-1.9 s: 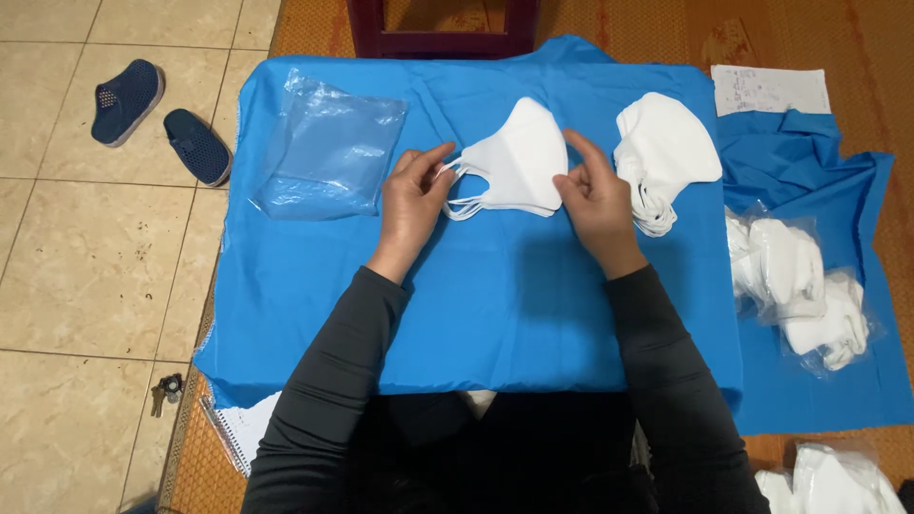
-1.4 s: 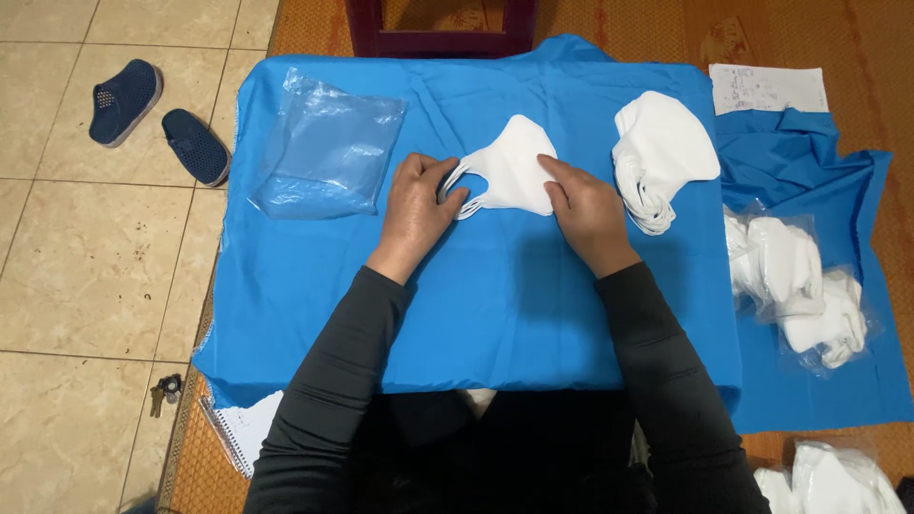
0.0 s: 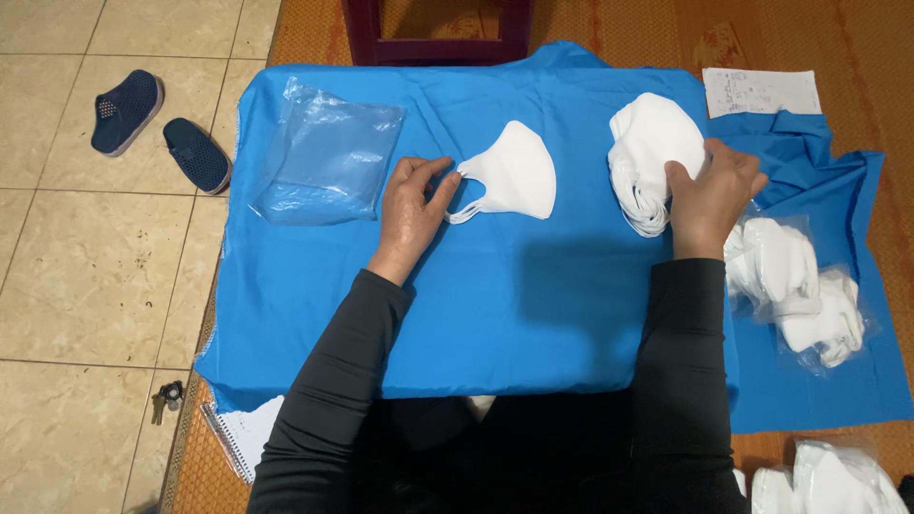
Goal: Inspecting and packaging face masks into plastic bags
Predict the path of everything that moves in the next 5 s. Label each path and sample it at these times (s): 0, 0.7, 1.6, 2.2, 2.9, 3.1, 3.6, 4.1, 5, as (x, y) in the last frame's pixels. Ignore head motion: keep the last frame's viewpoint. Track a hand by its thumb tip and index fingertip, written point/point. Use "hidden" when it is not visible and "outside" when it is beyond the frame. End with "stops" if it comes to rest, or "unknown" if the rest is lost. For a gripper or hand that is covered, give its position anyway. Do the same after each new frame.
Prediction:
white face mask: (660, 141) (645, 118) (513, 166) (512, 170) (516, 172) (516, 172) (516, 172) (516, 172) hidden
white face mask: hidden hidden (662, 147) (662, 147) (662, 147) (661, 144) (664, 139) (676, 135) (521, 158)
right hand: (671, 166)/(711, 141) (678, 148)/(697, 146) (553, 183)/(549, 158) (546, 189)/(539, 171) (688, 166)/(731, 139) (683, 170)/(714, 146) (705, 164)/(709, 162) (724, 158)/(725, 157) (562, 182)/(568, 141)

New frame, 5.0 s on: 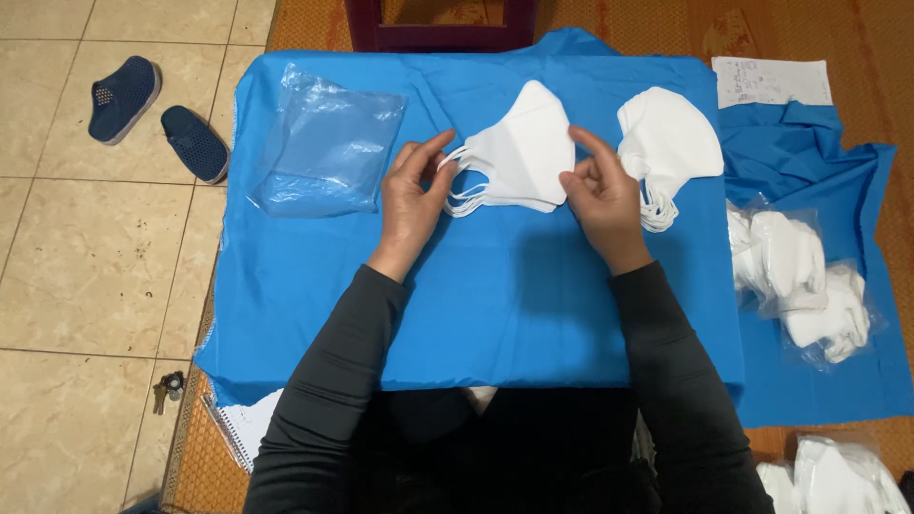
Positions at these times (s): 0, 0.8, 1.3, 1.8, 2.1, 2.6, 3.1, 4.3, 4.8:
white face mask: (674, 137) (674, 137) (674, 137) (674, 137) (673, 135) (668, 119) (533, 142) (518, 160) (522, 163)
left hand: (451, 166)/(449, 131) (449, 179)/(456, 161) (459, 179)/(451, 155) (465, 169)/(453, 147) (465, 170)/(453, 149) (466, 170)/(451, 146) (475, 177)/(462, 128) (447, 179)/(455, 160) (458, 169)/(446, 148)
right hand: (569, 173)/(577, 131) (555, 182)/(544, 167) (571, 166)/(568, 148) (676, 159)/(743, 125) (678, 162)/(724, 131) (712, 135)/(716, 135) (568, 167)/(587, 118) (549, 183)/(544, 161) (663, 150)/(672, 121)

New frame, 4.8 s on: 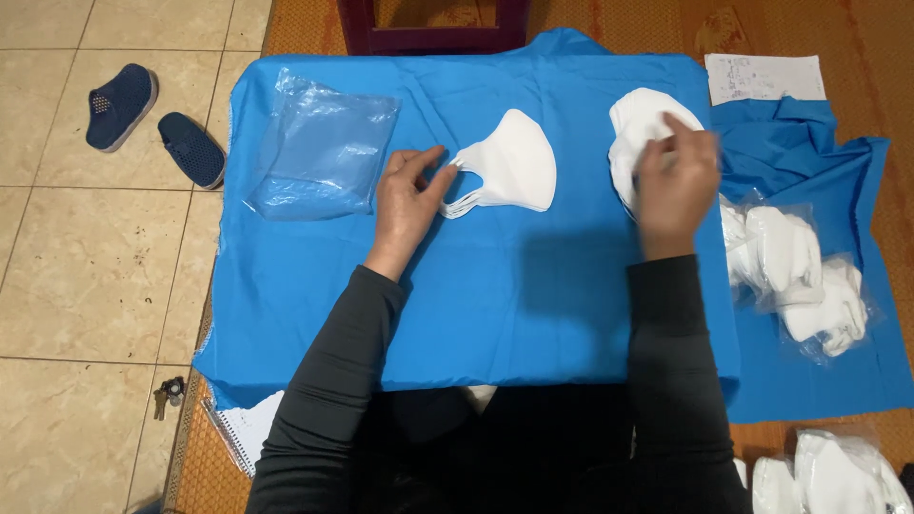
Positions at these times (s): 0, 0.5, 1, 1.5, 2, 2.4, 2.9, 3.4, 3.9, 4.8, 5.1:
white face mask: (653, 121) (662, 135) (664, 131) (649, 117) (519, 140) (512, 154) (513, 160) stops
white face mask: hidden hidden hidden hidden (663, 136) (663, 136) (663, 136) (663, 136) (663, 136) (667, 128) (677, 123)
left hand: (451, 169)/(440, 149) (440, 160)/(439, 146) (439, 162)/(440, 146) (453, 166)/(451, 144) (456, 167)/(441, 127) (447, 166)/(450, 144) (446, 180)/(452, 158) (455, 179)/(449, 154) stops
right hand: (655, 147)/(663, 119) (668, 159)/(712, 129) (709, 143)/(708, 135) (696, 126)/(703, 126) (559, 162)/(578, 125) (550, 174)/(547, 147) (545, 177)/(537, 159) (572, 163)/(576, 141) (682, 153)/(733, 114) (708, 146)/(714, 136) (722, 131)/(721, 131)

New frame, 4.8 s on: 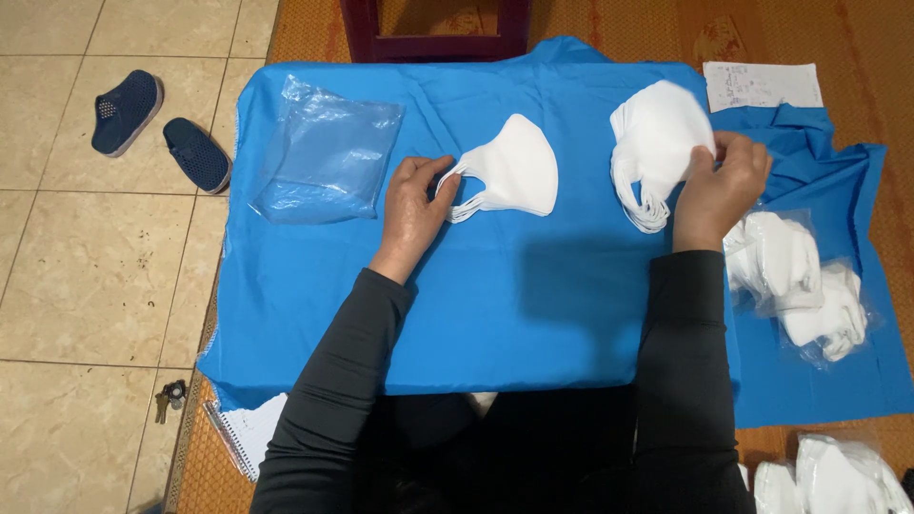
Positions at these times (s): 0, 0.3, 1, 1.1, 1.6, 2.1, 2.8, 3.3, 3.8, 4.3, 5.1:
white face mask: (665, 134) (676, 130) (525, 143) (520, 150) (515, 165) (515, 167) (518, 166) (518, 166) (518, 166) hidden hidden
white face mask: hidden hidden (663, 140) (663, 140) (663, 140) (663, 140) (662, 137) (662, 133) (622, 108) (531, 141) (517, 156)
left hand: (455, 177)/(451, 156) (457, 177)/(450, 153) (449, 168)/(442, 131) (444, 169)/(441, 138) (453, 186)/(454, 160) (458, 188)/(453, 160) (457, 172)/(450, 151) (457, 174)/(451, 152) (464, 178)/(452, 135) (450, 176)/(448, 133) (448, 177)/(448, 150)
right hand: (707, 152)/(712, 142) (720, 137)/(719, 137) (567, 161)/(579, 122) (565, 164)/(576, 125) (546, 173)/(541, 148) (561, 174)/(556, 154) (675, 163)/(711, 140) (709, 146)/(713, 142) (652, 145)/(671, 126) (573, 168)/(591, 122) (559, 175)/(561, 139)

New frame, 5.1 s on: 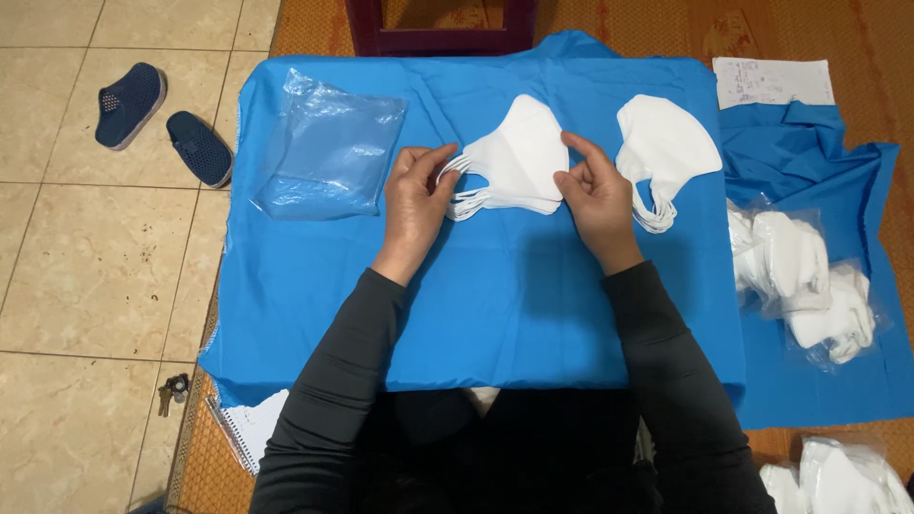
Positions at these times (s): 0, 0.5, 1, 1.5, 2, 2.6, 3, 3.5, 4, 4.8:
white face mask: (670, 140) (670, 140) (670, 140) (670, 140) (667, 136) (667, 138) (682, 114) (577, 141) (535, 147) (522, 157)
left hand: (452, 173)/(452, 146) (452, 184)/(459, 160) (458, 182)/(455, 156) (457, 169)/(452, 148) (458, 170)/(451, 148) (458, 171)/(451, 147) (460, 171)/(453, 148) (486, 197)/(475, 129) (450, 164)/(452, 135) (451, 172)/(452, 148)
right hand: (565, 172)/(568, 135) (555, 182)/(545, 161) (559, 181)/(554, 158) (696, 154)/(743, 117) (681, 163)/(717, 126) (710, 147)/(713, 145) (724, 132)/(735, 135) (622, 153)/(625, 139) (574, 165)/(585, 127) (558, 170)/(559, 143)

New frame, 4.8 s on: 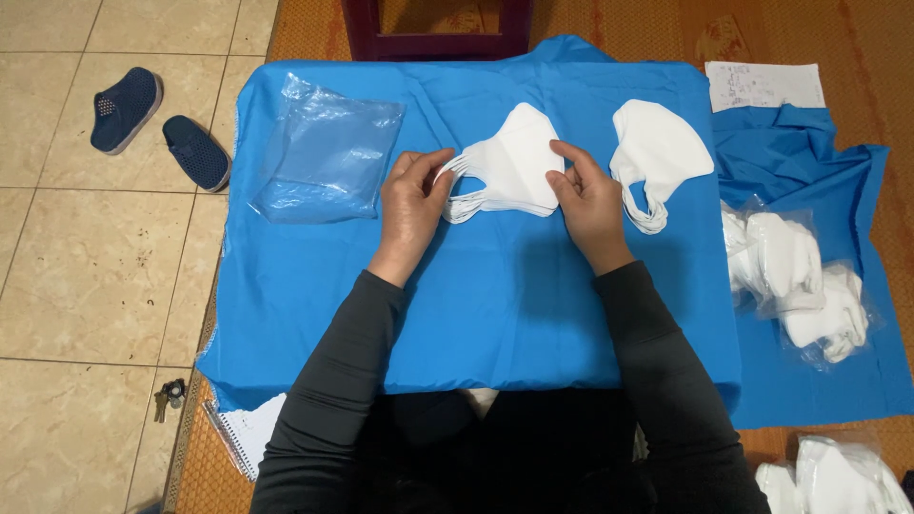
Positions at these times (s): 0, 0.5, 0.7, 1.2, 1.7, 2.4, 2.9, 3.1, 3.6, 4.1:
white face mask: (663, 144) (663, 144) (663, 144) (663, 144) (663, 144) (660, 140) (658, 135) (667, 114) (561, 139) (521, 159)
left hand: (448, 175)/(449, 151) (450, 186)/(458, 163) (451, 186)/(457, 163) (463, 179)/(452, 156) (459, 177)/(453, 154) (459, 177)/(453, 155) (459, 178)/(453, 155) (459, 177)/(454, 155) (482, 202)/(467, 133) (451, 169)/(449, 132)
right hand: (554, 172)/(554, 145) (549, 177)/(543, 158) (551, 178)/(543, 161) (636, 145)/(645, 117) (674, 163)/(718, 130) (699, 157)/(701, 147) (697, 145)/(702, 135) (708, 134)/(711, 132) (607, 158)/(625, 118) (560, 181)/(555, 150)

